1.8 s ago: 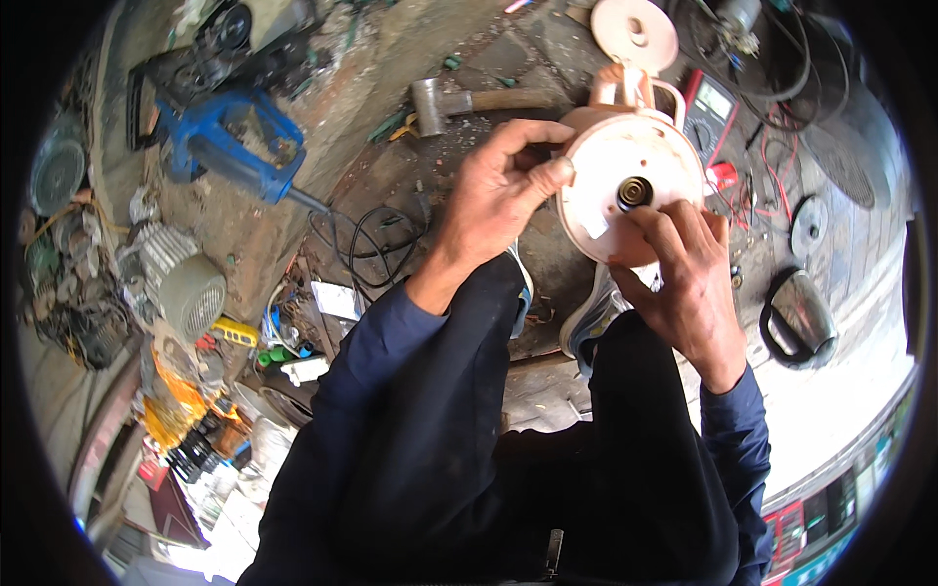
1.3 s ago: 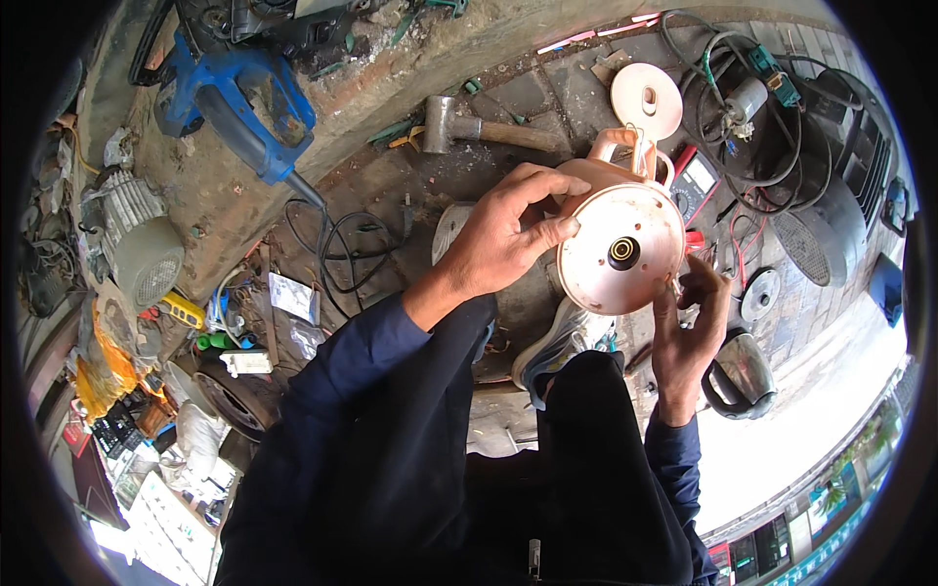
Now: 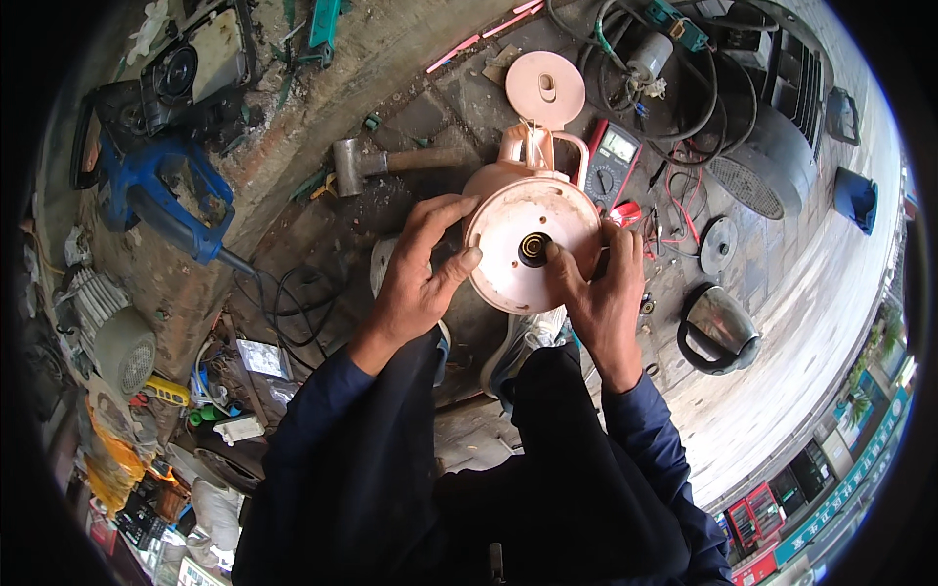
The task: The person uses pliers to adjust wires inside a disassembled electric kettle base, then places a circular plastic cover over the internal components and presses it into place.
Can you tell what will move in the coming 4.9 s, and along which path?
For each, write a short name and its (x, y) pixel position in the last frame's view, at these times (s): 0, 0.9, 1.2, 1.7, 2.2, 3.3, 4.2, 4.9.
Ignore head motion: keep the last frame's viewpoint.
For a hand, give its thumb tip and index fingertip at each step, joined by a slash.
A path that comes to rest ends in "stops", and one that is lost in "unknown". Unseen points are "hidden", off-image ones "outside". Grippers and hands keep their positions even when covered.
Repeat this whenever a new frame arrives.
left hand: (480, 252)/(471, 201) (479, 243)/(472, 180) (484, 243)/(472, 181) (486, 244)/(473, 182) (485, 243)/(473, 183) (498, 211)/(489, 173) (508, 196)/(507, 178) (530, 198)/(531, 165)
right hand: (551, 254)/(597, 223) (542, 252)/(587, 211) (541, 252)/(585, 211) (563, 264)/(583, 217) (557, 266)/(588, 220) (578, 250)/(579, 219) (580, 223)/(577, 197) (561, 255)/(572, 211)

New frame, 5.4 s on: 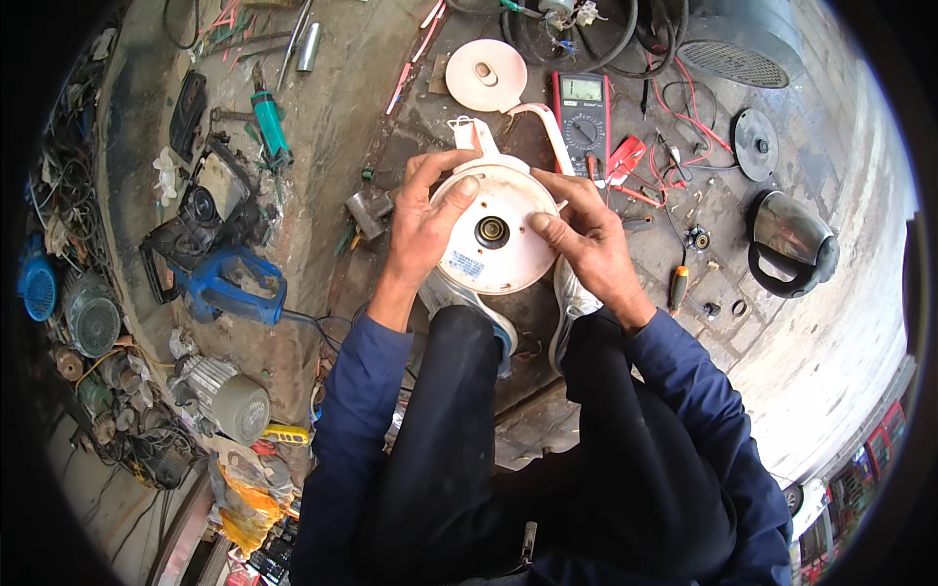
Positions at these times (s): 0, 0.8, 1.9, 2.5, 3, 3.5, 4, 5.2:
round pink plastic base cover: (492, 229) (496, 231) (500, 229) (506, 226) (547, 221) (553, 225) (578, 231) (517, 236)
pink electric kettle body: (494, 217) (493, 217) (495, 217) (502, 215) (508, 208) (506, 210) (514, 209) (504, 216)
left hand: (475, 182)/(473, 159) (476, 184)/(478, 159) (467, 189)/(471, 159) (465, 193)/(469, 161) (490, 197)/(488, 160) (496, 208)/(494, 167) (517, 224)/(518, 175) (451, 212)/(470, 174)
right hand: (532, 221)/(537, 177) (540, 230)/(543, 178) (548, 226)/(552, 178) (565, 230)/(563, 184) (609, 214)/(597, 174) (616, 217)/(602, 174) (634, 218)/(622, 177) (578, 229)/(575, 187)

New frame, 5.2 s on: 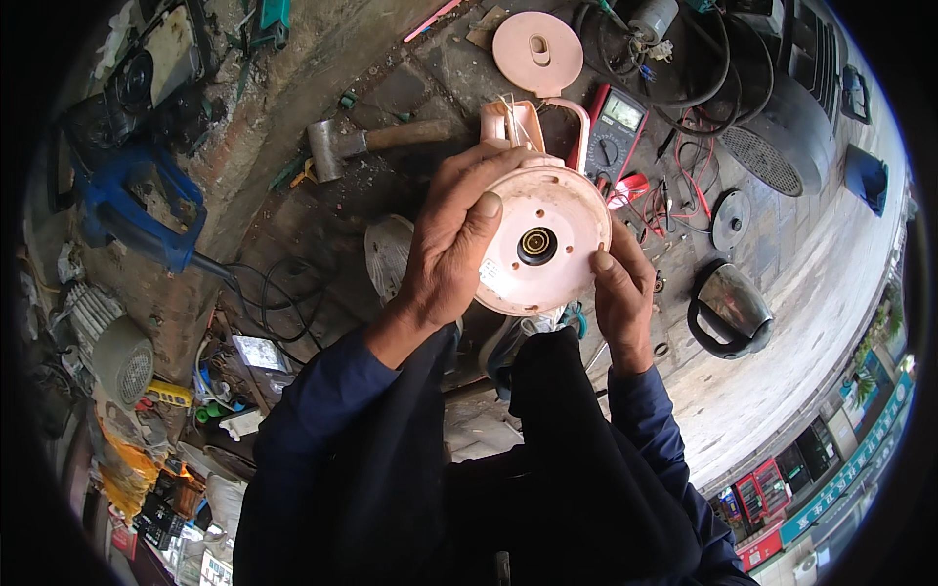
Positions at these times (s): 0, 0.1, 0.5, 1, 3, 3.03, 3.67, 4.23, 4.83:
pink electric kettle body: (529, 214) (523, 213) (523, 216) (520, 215) (497, 217) (495, 217) (500, 214) (494, 206) (491, 215)
left hand: (497, 194)/(523, 154) (487, 188)/(514, 149) (477, 190)/(504, 150) (481, 304)/(471, 166) (507, 277)/(503, 169) (507, 276)/(502, 170) (505, 282)/(505, 164) (526, 285)/(522, 158) (516, 276)/(509, 165)
right hand: (596, 254)/(593, 205) (589, 252)/(589, 204) (595, 265)/(622, 225) (515, 319)/(528, 255) (531, 299)/(548, 243) (530, 299)/(547, 243) (527, 295)/(537, 236) (521, 272)/(548, 130) (529, 298)/(524, 179)

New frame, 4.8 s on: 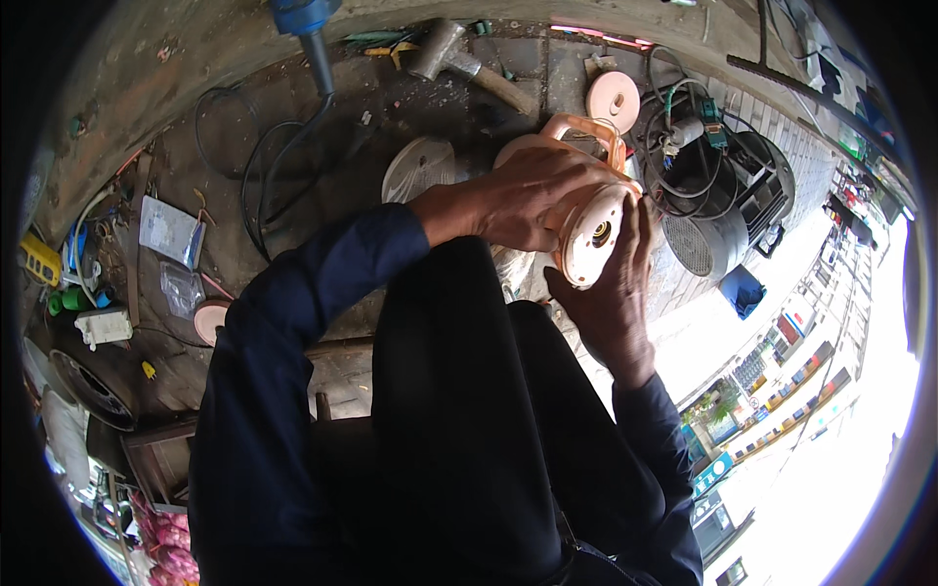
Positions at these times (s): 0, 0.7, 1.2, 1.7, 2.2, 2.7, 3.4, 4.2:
round pink plastic base cover: (599, 234) (660, 251) (575, 264) (509, 232) (525, 234) (543, 231) (555, 238) (530, 283)
pink electric kettle body: (557, 195) (585, 216) stops
left hand: (562, 248)/(618, 178) (595, 195)/(595, 176) (557, 220)/(549, 207) (484, 204)/(488, 186) (503, 212)/(504, 191) (515, 220)/(514, 199) (524, 228)/(525, 213) (502, 229)/(504, 211)
right hand: (560, 267)/(634, 195) (646, 299)/(675, 273) (567, 344)/(586, 317) (570, 303)/(564, 285) (567, 298)/(559, 281) (577, 286)/(558, 274) (581, 281)/(561, 279) (571, 300)/(553, 288)

